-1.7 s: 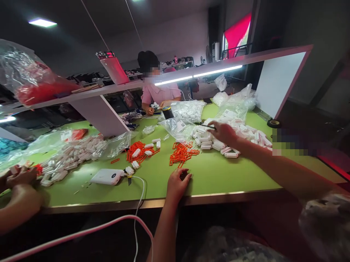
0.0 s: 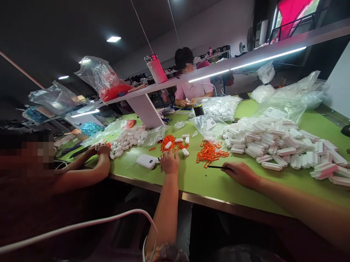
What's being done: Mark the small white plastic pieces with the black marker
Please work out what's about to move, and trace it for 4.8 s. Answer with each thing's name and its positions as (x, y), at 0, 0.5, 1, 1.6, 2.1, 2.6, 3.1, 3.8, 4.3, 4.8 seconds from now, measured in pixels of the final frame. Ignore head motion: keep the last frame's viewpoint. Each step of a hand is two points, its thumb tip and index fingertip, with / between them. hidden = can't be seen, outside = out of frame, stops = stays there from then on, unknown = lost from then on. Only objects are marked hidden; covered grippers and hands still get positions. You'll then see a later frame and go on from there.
thin black marker: (219, 167) (219, 169) (220, 172) (220, 171) (223, 172) (186, 136) (185, 137) (187, 146) (189, 154) (184, 144)
small white plastic piece: (187, 140) (187, 140) (187, 140) (187, 140) (187, 140) (187, 140) hidden hidden (194, 163) (199, 164)
small white plastic piece: (185, 136) (185, 136) (185, 136) (185, 136) (185, 136) (185, 136) (185, 136) (187, 147) (189, 158) (184, 157)
small white plastic piece: hidden (170, 150) (176, 151) (178, 147) (188, 155) (197, 173) stops
small white plastic piece: hidden hidden hidden hidden hidden (187, 158) (186, 161) (188, 165) (190, 168) (190, 168)
left hand: (175, 151)/(172, 149) (172, 156)/(173, 151) (175, 157)/(176, 151) (177, 153)/(179, 147) (190, 161)/(191, 153) (181, 152)/(182, 148) (176, 150)/(175, 145) (181, 151)/(182, 150) (182, 153)/(184, 156) (174, 149)/(171, 144)
right hand: (222, 168)/(221, 171) (222, 170)/(220, 172) (223, 172)/(222, 176) (223, 171)/(222, 176) (224, 171)/(224, 175) (190, 141)/(191, 142) (186, 142)/(190, 143) unknown

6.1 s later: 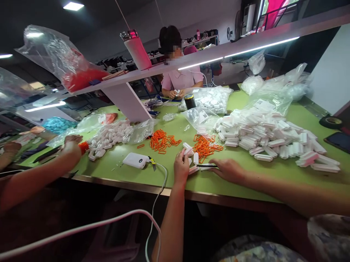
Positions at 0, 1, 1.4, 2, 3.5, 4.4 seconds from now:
thin black marker: (207, 166) (237, 149) (239, 152) (231, 151) (229, 155) (227, 155)
left hand: (186, 155)/(186, 148) (218, 170)/(220, 168) (218, 172)/(218, 163) (217, 173)/(219, 169) stops
right hand: (211, 169)/(209, 165) (234, 151)/(229, 162) (230, 156)/(229, 159) (222, 155)/(224, 161) (219, 162)/(221, 166) (218, 161)/(220, 167)

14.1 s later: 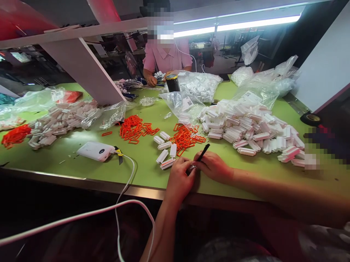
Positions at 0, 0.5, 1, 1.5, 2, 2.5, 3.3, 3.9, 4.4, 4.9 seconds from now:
thin black marker: (202, 154) (208, 151) (207, 153) (205, 153) (207, 153) (207, 153) (203, 153) (215, 146) (210, 148) (209, 153)
right hand: (192, 162)/(193, 165) (195, 158)/(197, 163) (194, 161)/(195, 164) (193, 164)/(193, 166) (194, 161)/(195, 164) (194, 161)/(195, 164) (192, 162)/(194, 165) (200, 153)/(201, 156) (197, 157)/(199, 159) (197, 160)/(197, 163)

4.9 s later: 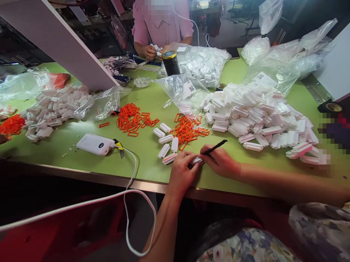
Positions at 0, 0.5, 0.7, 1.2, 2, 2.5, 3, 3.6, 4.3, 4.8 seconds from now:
thin black marker: (213, 148) (219, 147) (222, 146) (219, 141) (212, 149) (217, 142) (218, 146) (213, 149) (213, 143) (209, 149)
right hand: (200, 156)/(200, 158) (202, 150)/(202, 154) (204, 148)/(203, 150) (204, 147)/(206, 151) (201, 153)/(203, 156) (203, 145)/(203, 152) (201, 151)/(204, 156) (200, 153)/(201, 157) (200, 150)/(201, 154) (198, 153)/(200, 157)

